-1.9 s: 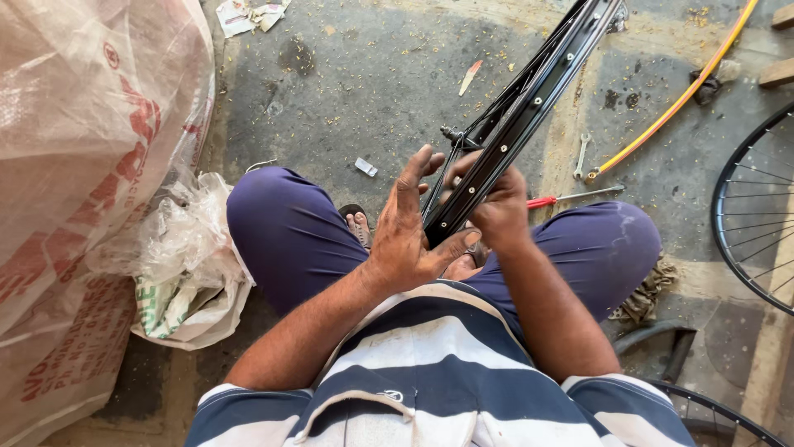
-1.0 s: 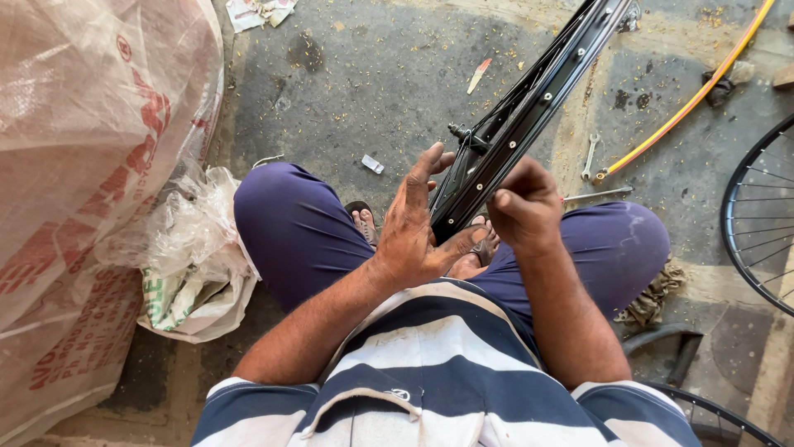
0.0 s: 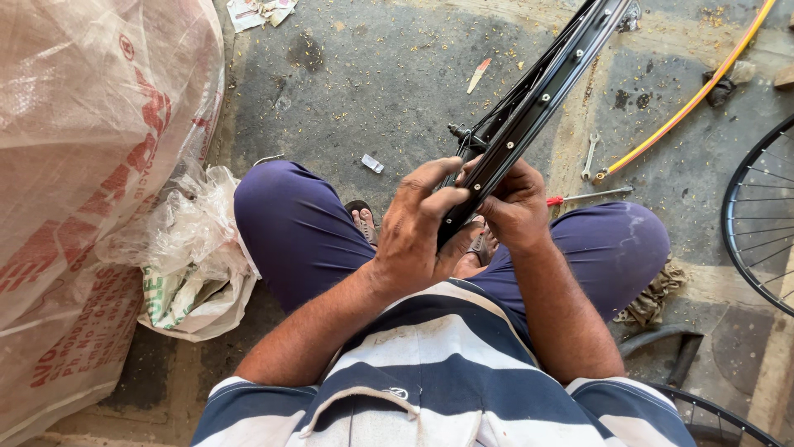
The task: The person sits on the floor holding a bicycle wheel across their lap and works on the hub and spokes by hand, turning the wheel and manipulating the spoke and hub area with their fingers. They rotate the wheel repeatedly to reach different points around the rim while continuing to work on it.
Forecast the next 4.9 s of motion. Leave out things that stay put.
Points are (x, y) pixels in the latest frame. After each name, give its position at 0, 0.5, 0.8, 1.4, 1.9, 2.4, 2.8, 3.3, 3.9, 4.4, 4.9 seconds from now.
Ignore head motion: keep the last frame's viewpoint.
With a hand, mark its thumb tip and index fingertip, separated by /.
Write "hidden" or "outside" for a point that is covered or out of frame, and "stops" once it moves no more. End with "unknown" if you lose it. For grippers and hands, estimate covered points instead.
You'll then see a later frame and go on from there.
black spoked bicycle wheel: (527, 118) (526, 119) (525, 121) (526, 123) (524, 109) (506, 101) (494, 107) (495, 104) (508, 111) (506, 110) (516, 112)
small silver spoke key: hidden hidden hidden hidden (494, 144) (474, 167) (477, 164) (481, 170) (485, 177) hidden hidden
left hand: (483, 226)/(473, 185) (480, 232)/(442, 158) (480, 239)/(437, 160) (487, 230)/(451, 147) (482, 178)/(489, 126) (466, 195)/(460, 157) (463, 195)/(455, 156) (467, 198)/(458, 159) (471, 202)/(464, 164) (474, 204)/(467, 167) (477, 207)/(469, 174)
right hand: (477, 200)/(476, 167) (495, 176)/(492, 159) (474, 207)/(474, 163) (498, 183)/(473, 170) (498, 160)/(502, 142) (452, 171)/(461, 143) (457, 171)/(469, 144) (467, 182)/(474, 149) (464, 184)/(475, 153) (473, 183)/(482, 153) (474, 182)/(482, 151)

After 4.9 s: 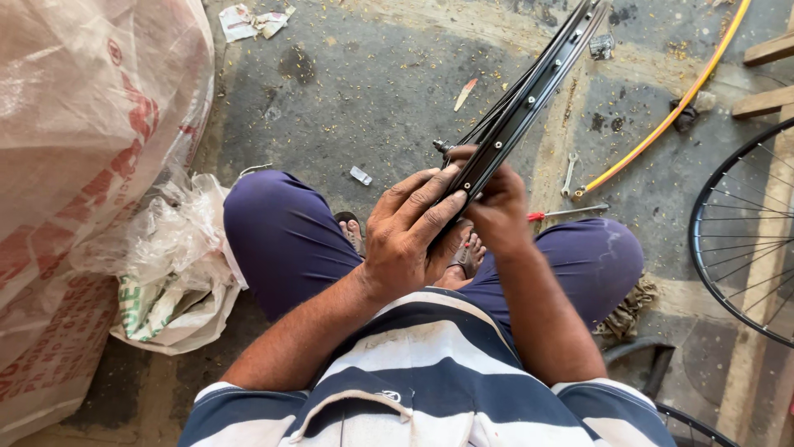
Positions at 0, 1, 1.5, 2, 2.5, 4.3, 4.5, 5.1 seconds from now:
black spoked bicycle wheel: (504, 132) (505, 126) (507, 130) (515, 131) (507, 141) (501, 193) (505, 182) (498, 181)
left hand: (467, 221)/(460, 189) (467, 223)/(460, 190) (472, 228)/(465, 195) (474, 231)/(469, 198) (463, 233)/(480, 158) (494, 200)/(505, 195) (480, 211)/(503, 199) (477, 187)/(495, 185)
right hand: (462, 197)/(471, 167) (458, 196)/(468, 164) (477, 201)/(487, 177) (479, 212)/(485, 169) (519, 177)/(522, 164) unknown

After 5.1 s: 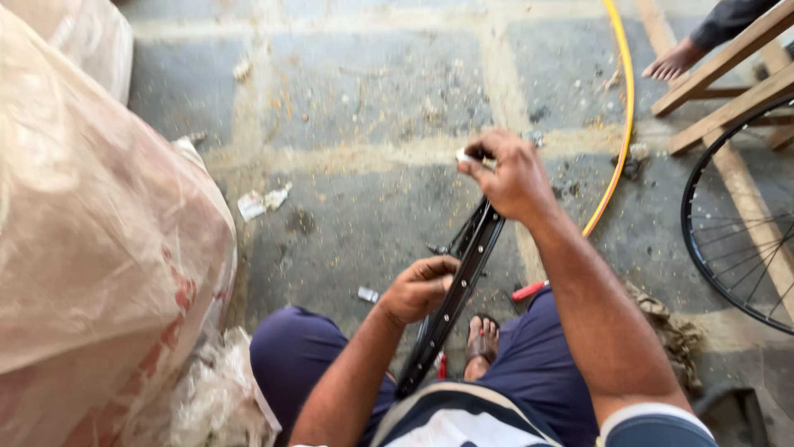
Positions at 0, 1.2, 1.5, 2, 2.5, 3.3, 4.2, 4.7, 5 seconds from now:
black spoked bicycle wheel: (464, 267) (456, 270) (455, 249) (446, 245) (445, 245) stops
small silver spoke key: (464, 156) (453, 142) (478, 251) hidden hidden hidden hidden hidden hidden
left hand: (449, 276)/(465, 271) (443, 283)/(450, 256) (447, 253)/(450, 240) (426, 265)/(428, 241) (454, 305)/(411, 245) (455, 312)/(406, 247) (453, 313)/(406, 253) stops
right hand: (460, 166)/(467, 159) (448, 153)/(453, 141) (480, 265)/(487, 252) (445, 249)/(432, 246) (437, 293)/(434, 263) (442, 295)/(440, 268) (456, 283)/(448, 276) (437, 289)/(438, 268) (444, 294)/(445, 279)

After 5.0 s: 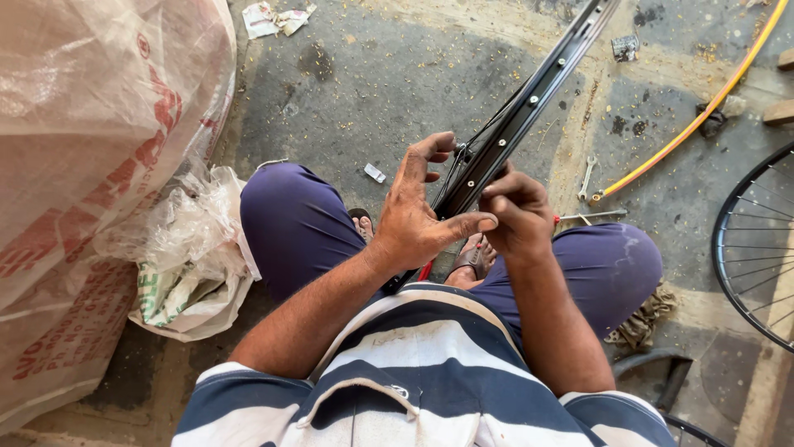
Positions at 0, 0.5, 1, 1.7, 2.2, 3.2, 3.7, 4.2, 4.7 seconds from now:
black spoked bicycle wheel: (506, 137) (522, 127) (524, 129) (525, 127) (521, 138) (519, 130) (513, 135) (512, 143) (532, 137)
left hand: (488, 230)/(448, 138) (496, 236)/(457, 142) (500, 235)/(460, 144) (498, 237)/(459, 145) (511, 224)/(480, 123) (483, 197)/(485, 156) (479, 207)/(479, 166) (478, 218)/(480, 181) (484, 234)/(483, 200)
right hand: (478, 201)/(485, 185) (470, 201)/(477, 171) (505, 202)/(502, 190) (476, 211)/(474, 170) (501, 205)/(501, 187) (465, 172)/(475, 150) (462, 189)/(470, 152) (472, 193)/(483, 171) (476, 214)/(487, 174)

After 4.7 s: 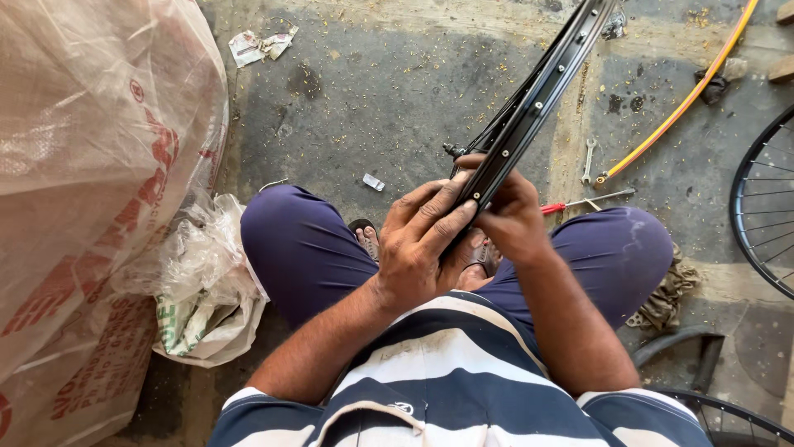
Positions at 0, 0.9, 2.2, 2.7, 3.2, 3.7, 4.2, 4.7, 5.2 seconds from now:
black spoked bicycle wheel: (516, 130) (523, 133) (506, 184) (523, 184) (500, 180) (502, 169) (496, 181) (476, 161) (473, 150)
small silver spoke key: hidden hidden hidden outside outside outside outside (523, 139) hidden
left hand: (478, 233)/(472, 200) (482, 236)/(478, 205) (489, 206)/(494, 194) (484, 244)/(495, 214) (502, 173)/(514, 162) (499, 161)/(516, 153) (498, 156)/(512, 136) (451, 164)/(454, 123) (436, 191)/(435, 148)
right hand: (472, 212)/(479, 172) (493, 211)/(498, 179) unknown

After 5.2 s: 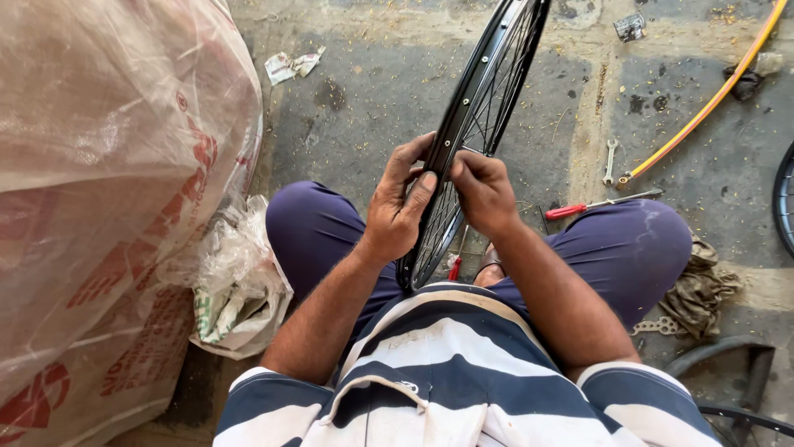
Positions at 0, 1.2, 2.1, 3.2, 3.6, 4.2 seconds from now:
black spoked bicycle wheel: (469, 139) (450, 139) (478, 123) (486, 113) stops
left hand: (432, 176)/(431, 137) (427, 174)/(425, 134) (469, 227)/(424, 142) stops
right hand: (450, 173)/(438, 165) (434, 196)/(432, 163) (449, 200)/(448, 180) (460, 193)/(462, 171) (474, 196)/(476, 184) (456, 200)/(458, 169)

